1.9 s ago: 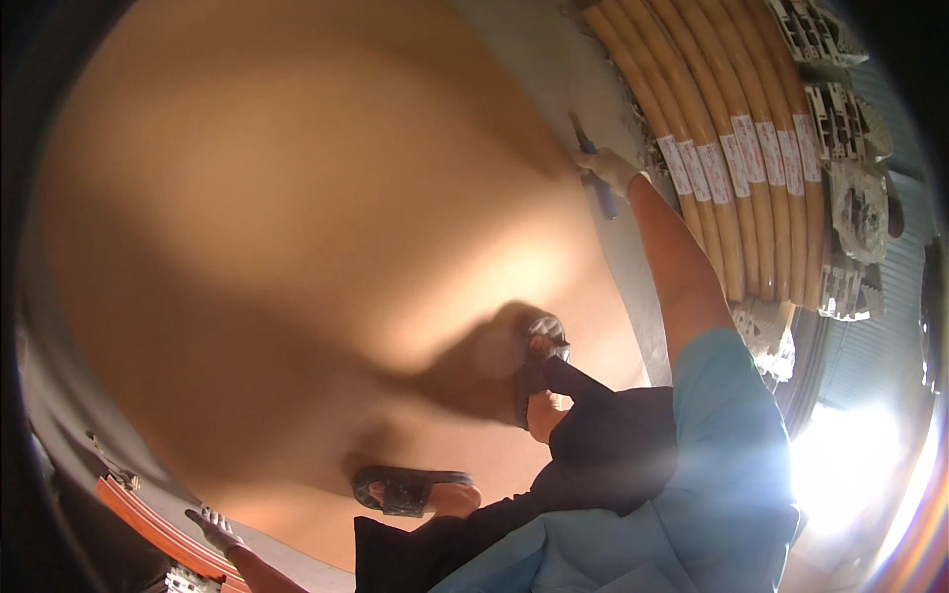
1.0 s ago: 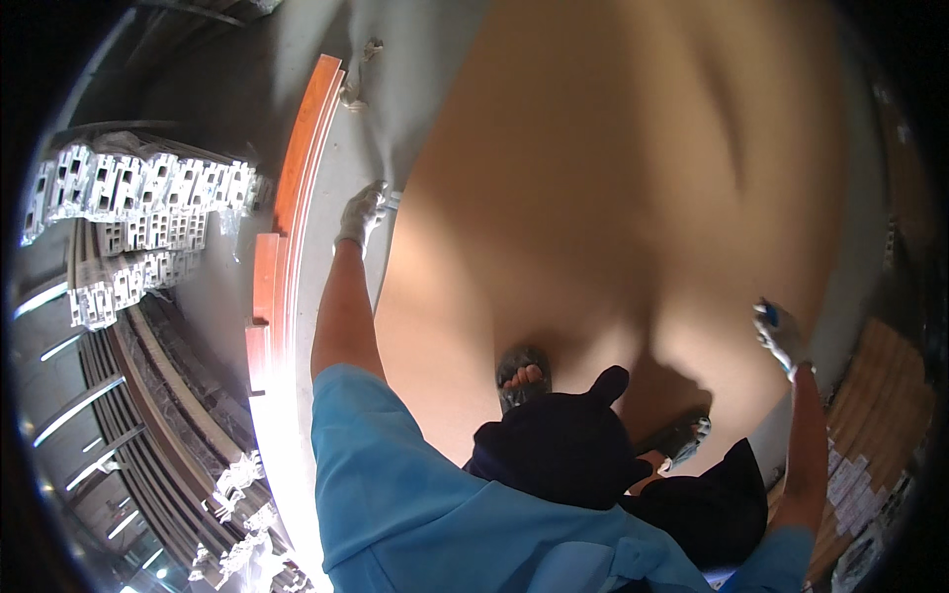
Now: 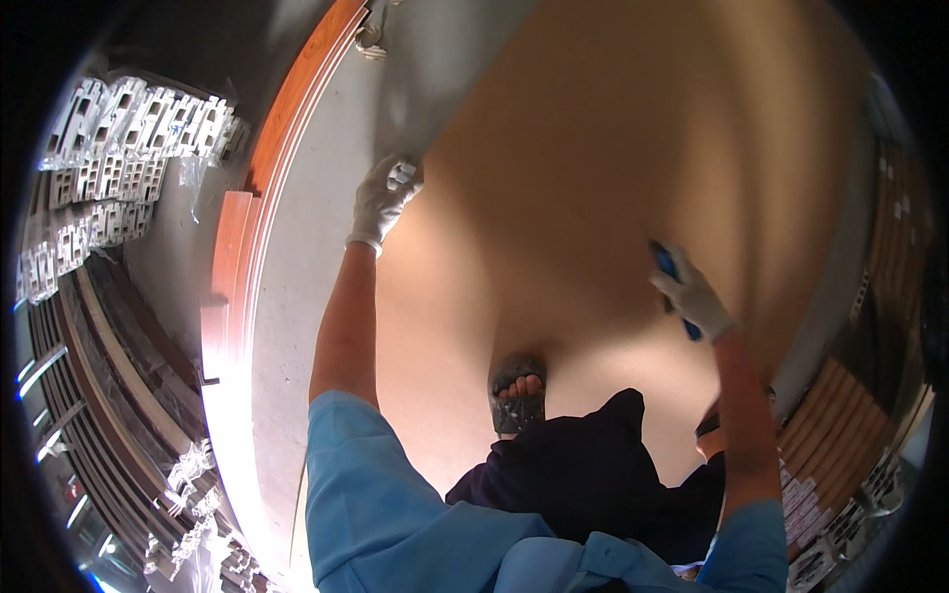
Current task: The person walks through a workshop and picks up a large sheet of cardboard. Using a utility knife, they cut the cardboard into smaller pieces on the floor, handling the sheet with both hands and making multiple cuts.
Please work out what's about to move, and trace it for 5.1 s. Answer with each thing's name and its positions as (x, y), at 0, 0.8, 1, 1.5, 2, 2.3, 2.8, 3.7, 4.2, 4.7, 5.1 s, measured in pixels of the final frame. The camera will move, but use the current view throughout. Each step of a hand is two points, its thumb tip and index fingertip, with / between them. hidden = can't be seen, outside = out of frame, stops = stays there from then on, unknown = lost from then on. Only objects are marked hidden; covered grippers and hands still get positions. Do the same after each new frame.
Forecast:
blue utility knife: (673, 282) (434, 185) (437, 192) (462, 205) (672, 340) (670, 343) (686, 351) (743, 398) (536, 239) (478, 207) (485, 210)
long brown cardboard sheet: (652, 133) (637, 123) (647, 126) (646, 162) (652, 213) (695, 208) (776, 230) (720, 241) (671, 169) (656, 162) (654, 169)
left hand: (421, 181)/(408, 157) (419, 187)/(411, 164) (416, 188)/(411, 165) (411, 187)/(406, 164) (395, 183)/(396, 160) (600, 289)/(616, 268) (623, 309)/(636, 286) (587, 284)/(594, 255) (427, 185)/(421, 160) (429, 154)/(423, 138) (428, 154)/(421, 142)
right hand: (658, 279)/(658, 259) (451, 199)/(449, 188) (452, 201)/(449, 193) (488, 229)/(482, 217) (678, 350)/(672, 337) (673, 353)/(671, 342) (664, 349)/(661, 338) (740, 403)/(745, 392) (549, 251)/(550, 239) (495, 218)/(497, 214) (509, 223)/(508, 220)

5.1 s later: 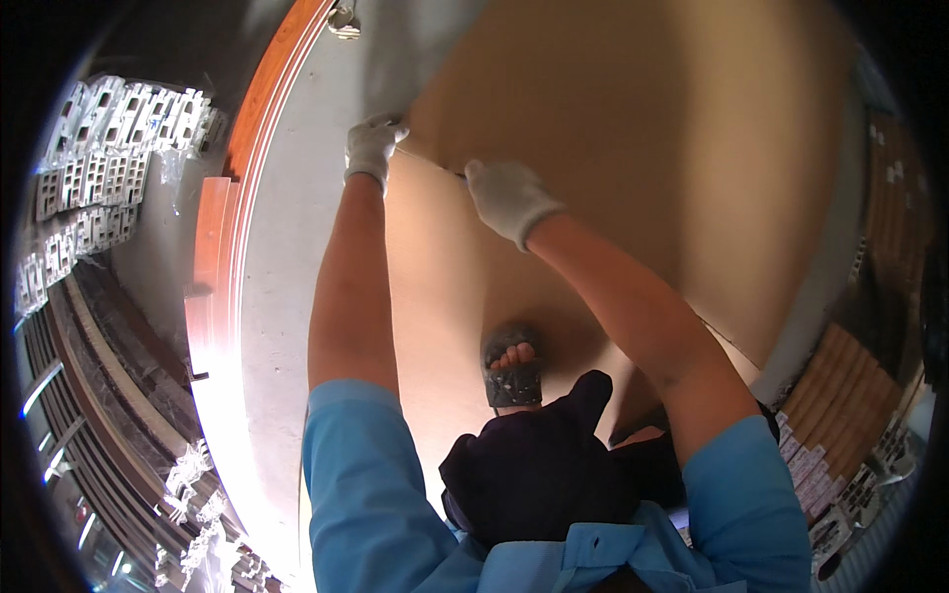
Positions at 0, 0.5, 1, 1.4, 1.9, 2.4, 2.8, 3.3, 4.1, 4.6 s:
blue utility knife: (466, 176) (648, 268) (656, 257) (649, 267) (610, 260) (671, 298) (696, 316) (778, 401) (749, 373) (789, 427)
long brown cardboard sheet: (638, 126) (653, 140) (657, 156) (655, 160) (654, 164) (651, 169) (670, 169) (680, 175) (695, 176) (702, 174)
left hand: (405, 127)/(398, 117) (385, 100)/(389, 94) (477, 141)/(483, 151) (522, 169)/(516, 180) (542, 181)/(534, 190) (536, 182)/(547, 181) (619, 232)/(629, 242) (626, 242)/(630, 248) (618, 222)/(621, 229) (617, 221)/(617, 228)
right hand: (491, 188)/(491, 185) (651, 277)/(656, 264) (650, 267)/(657, 247) (648, 280)/(652, 260) (623, 275)/(624, 262) (684, 313)/(684, 302) (706, 329)/(703, 320) (761, 393)/(761, 381) (733, 354)/(732, 346) (779, 413)/(783, 402)

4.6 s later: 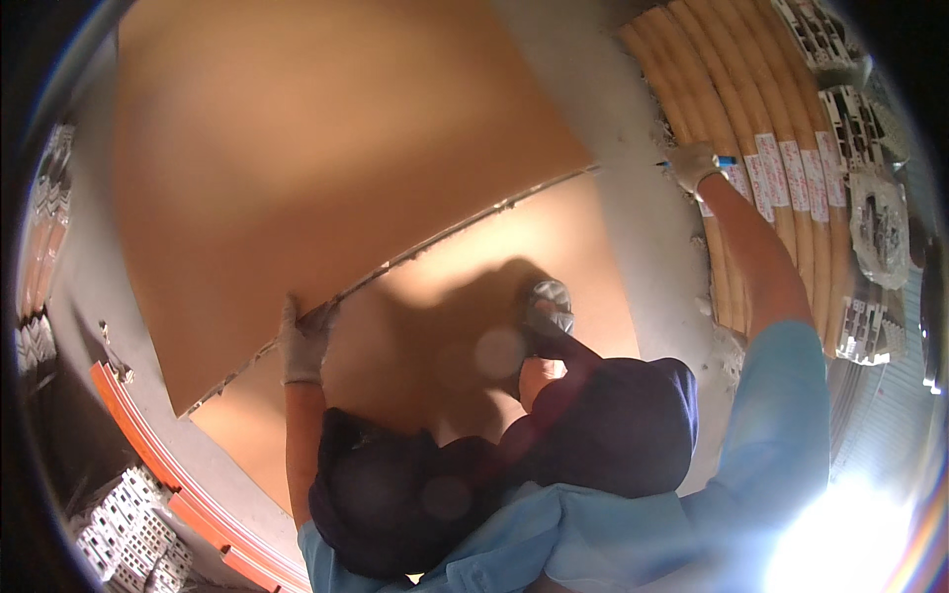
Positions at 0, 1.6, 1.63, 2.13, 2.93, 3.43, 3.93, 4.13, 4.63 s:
blue utility knife: (704, 162) (629, 163) (630, 164) (616, 152) (621, 187) (616, 187) (615, 182) stops
long brown cardboard sheet: (334, 141) (303, 180) (300, 182) (305, 174) stops
long silver metal bar: (385, 271) (385, 271) (385, 271) (384, 261) (388, 299) (397, 283) (395, 279) (385, 284) (374, 292)
left hand: (289, 295)/(307, 285) (267, 287)/(285, 283) (267, 287)/(285, 283) (293, 321)/(271, 308) (308, 348)/(290, 335) (293, 351)/(285, 335) (293, 349)/(284, 331) stops
right hand: (676, 167)/(668, 152) (612, 137)/(611, 150) (614, 138)/(613, 151) (593, 127)/(601, 146) (604, 171)/(609, 181) (591, 178)/(600, 187) (593, 173)/(601, 181) (597, 171)/(603, 178) (600, 167)/(604, 172)

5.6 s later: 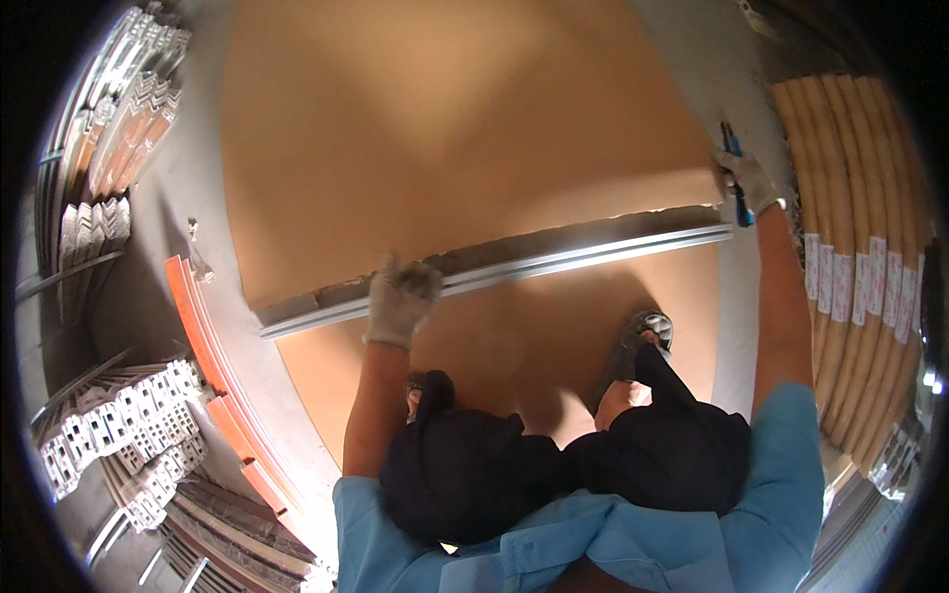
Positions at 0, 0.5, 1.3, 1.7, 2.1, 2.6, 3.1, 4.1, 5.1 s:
blue utility knife: (735, 175) (809, 184) hidden hidden hidden hidden outside outside outside
long brown cardboard sheet: (452, 126) (423, 85) hidden hidden hidden hidden hidden outside outside
left hand: (384, 250)/(413, 256) (349, 191)/(369, 175) unknown
right hand: (720, 150)/(724, 166) (805, 124)/(800, 134) unknown

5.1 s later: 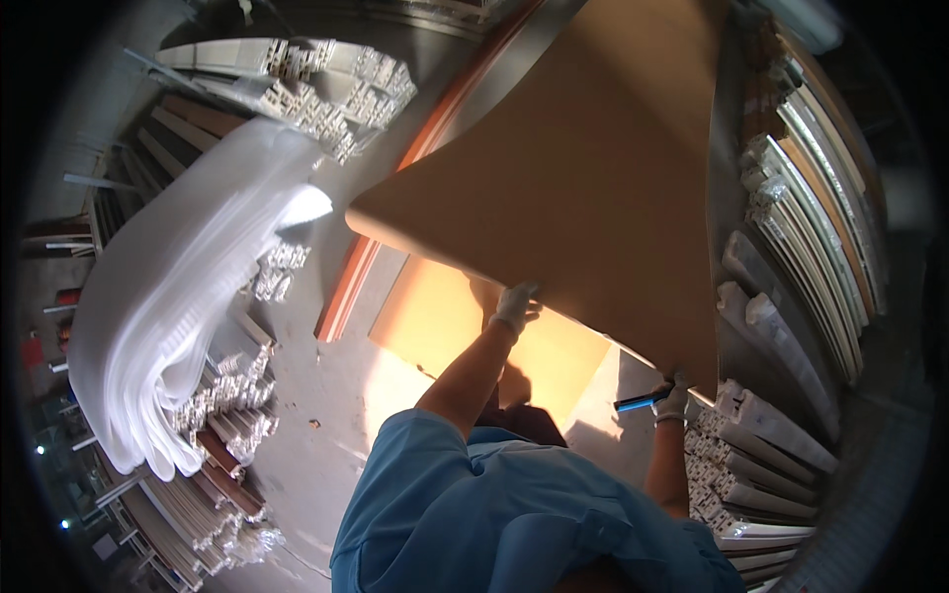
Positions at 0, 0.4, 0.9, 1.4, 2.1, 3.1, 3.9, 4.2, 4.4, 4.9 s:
blue utility knife: (645, 399) (620, 436) (575, 481) (559, 442) (553, 449) (561, 446) (566, 440) stops
long brown cardboard sheet: (593, 170) (556, 240) (496, 307) (480, 318) (512, 335) (514, 307) (514, 301) (490, 315) (489, 317) (506, 329)
left hand: (534, 280)/(538, 283) (517, 333)/(514, 324) (463, 375)/(464, 371) (425, 368)/(430, 369) (419, 368)/(424, 370) (393, 347)/(400, 343) (402, 340)/(406, 336) (400, 343)/(401, 340) (395, 341)/(393, 341) (387, 340)/(391, 341)
right hand: (681, 366)/(676, 370) (659, 402)/(644, 406) (598, 451)/(596, 456) (572, 416)/(576, 416) (559, 423)/(560, 428) (568, 420)/(569, 422) (579, 414)/(580, 416) (581, 416)/(582, 418) (583, 417)/(584, 419) (573, 417)/(580, 420)

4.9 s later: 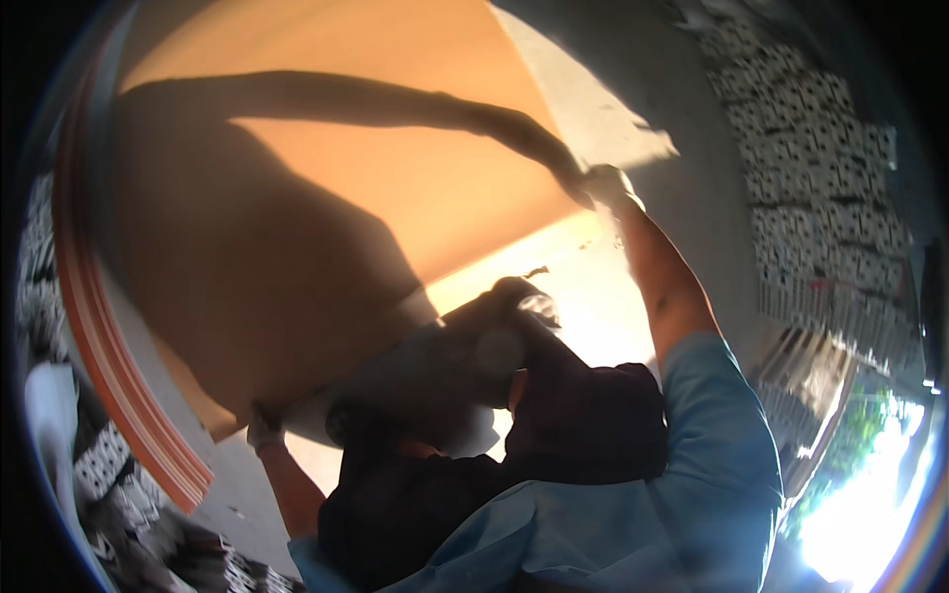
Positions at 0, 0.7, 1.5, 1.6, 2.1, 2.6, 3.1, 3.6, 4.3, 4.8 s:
blue utility knife: (617, 222) (602, 192) (798, 400) (824, 399) hidden hidden hidden hidden hidden hidden
long brown cardboard sheet: (326, 185) (313, 144) (283, 15) stops
left hand: (248, 400)/(257, 394) (259, 404)/(269, 422) (200, 545)/(218, 548) (191, 581)/(211, 575) (114, 569)/(140, 571) unknown
right hand: (575, 185)/(587, 179) (576, 185)/(594, 189) (788, 427)/(781, 412) (814, 426)/(807, 414) unknown

